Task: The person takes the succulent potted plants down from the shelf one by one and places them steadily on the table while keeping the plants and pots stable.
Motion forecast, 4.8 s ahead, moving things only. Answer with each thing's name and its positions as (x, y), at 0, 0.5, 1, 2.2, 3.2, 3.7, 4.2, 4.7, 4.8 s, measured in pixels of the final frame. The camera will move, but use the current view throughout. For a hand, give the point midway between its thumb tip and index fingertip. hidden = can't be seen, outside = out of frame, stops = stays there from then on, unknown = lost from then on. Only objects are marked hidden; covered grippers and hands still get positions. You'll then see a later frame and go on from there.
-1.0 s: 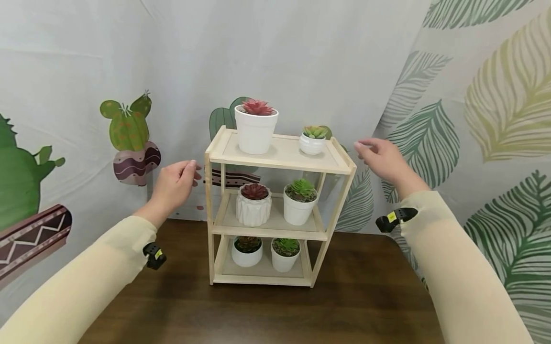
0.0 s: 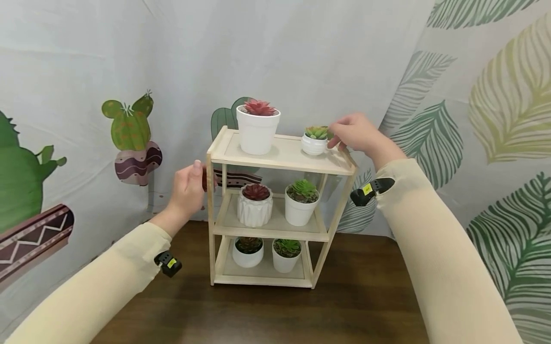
small round white pot with green succulent: (314, 142) (314, 142) (314, 142) (311, 141) (319, 136) (333, 131) (349, 131) (367, 138) (371, 140)
right hand: (323, 132) (321, 139) (318, 139) (316, 137) (324, 131) (338, 126) (355, 126) (371, 134) (375, 136)

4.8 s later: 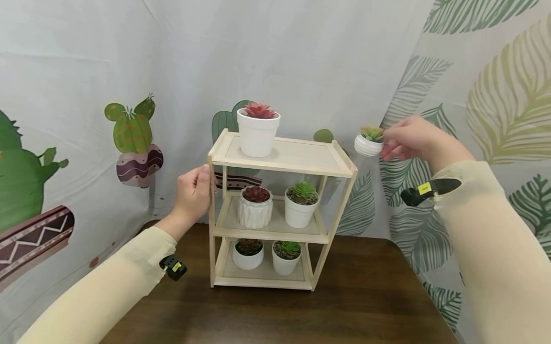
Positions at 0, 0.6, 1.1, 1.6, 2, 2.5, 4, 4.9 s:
small round white pot with green succulent: (369, 142) (388, 167) (387, 187) (378, 219) (373, 237) (374, 245) (368, 266) (362, 275)
left hand: (206, 175) (206, 175) (207, 176) (206, 177) (205, 178) (205, 179) (201, 197) (203, 198)
right hand: (373, 139) (392, 162) (391, 185) (380, 216) (377, 233) (377, 241) (370, 261) (364, 272)

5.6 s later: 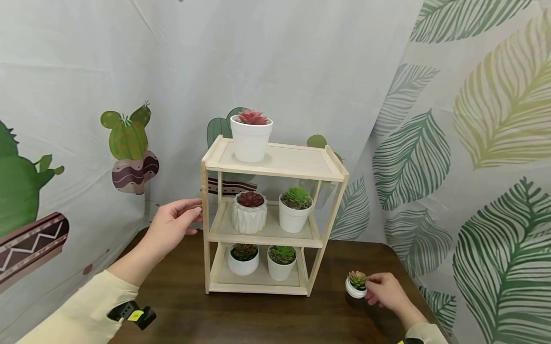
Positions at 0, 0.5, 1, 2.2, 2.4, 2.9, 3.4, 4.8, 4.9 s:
left hand: (197, 203) (197, 204) (197, 204) (193, 205) (191, 202) (187, 190) (182, 161) (217, 115) (218, 115)
right hand: (358, 283) (357, 287) (357, 292) (353, 243) (346, 226) (334, 207) (329, 206) stops

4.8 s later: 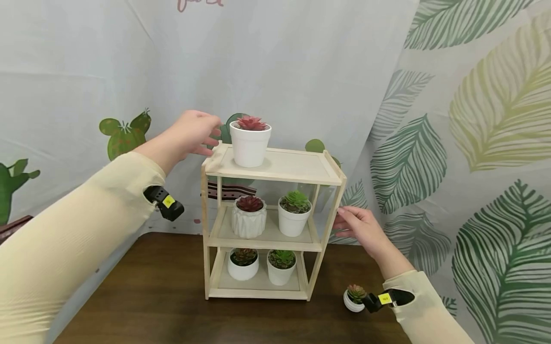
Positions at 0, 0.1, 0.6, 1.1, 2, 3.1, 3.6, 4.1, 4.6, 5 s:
large white pot with pink succulent: (250, 142) (250, 142) (250, 142) (250, 142) (250, 142) (250, 143) (250, 142) (248, 143) (242, 139) (230, 129)
left hand: (216, 121) (217, 120) (223, 122) (230, 123) (232, 125) (230, 125) (231, 125) (230, 123) (224, 120) (212, 107)

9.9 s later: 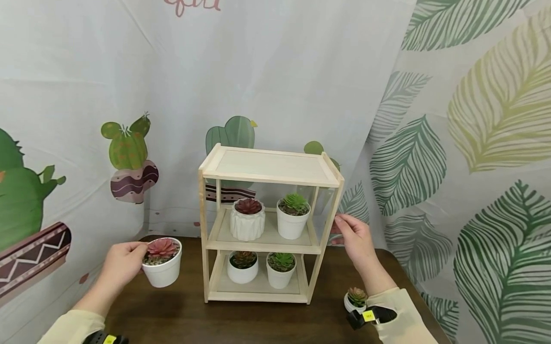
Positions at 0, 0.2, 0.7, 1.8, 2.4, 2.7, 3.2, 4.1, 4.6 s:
large white pot with pink succulent: (161, 263) (162, 268) (160, 280) (157, 295) stops
left hand: (143, 244) (143, 250) (142, 262) (138, 276) (140, 279) (139, 280) (138, 282) (138, 270) (149, 247)

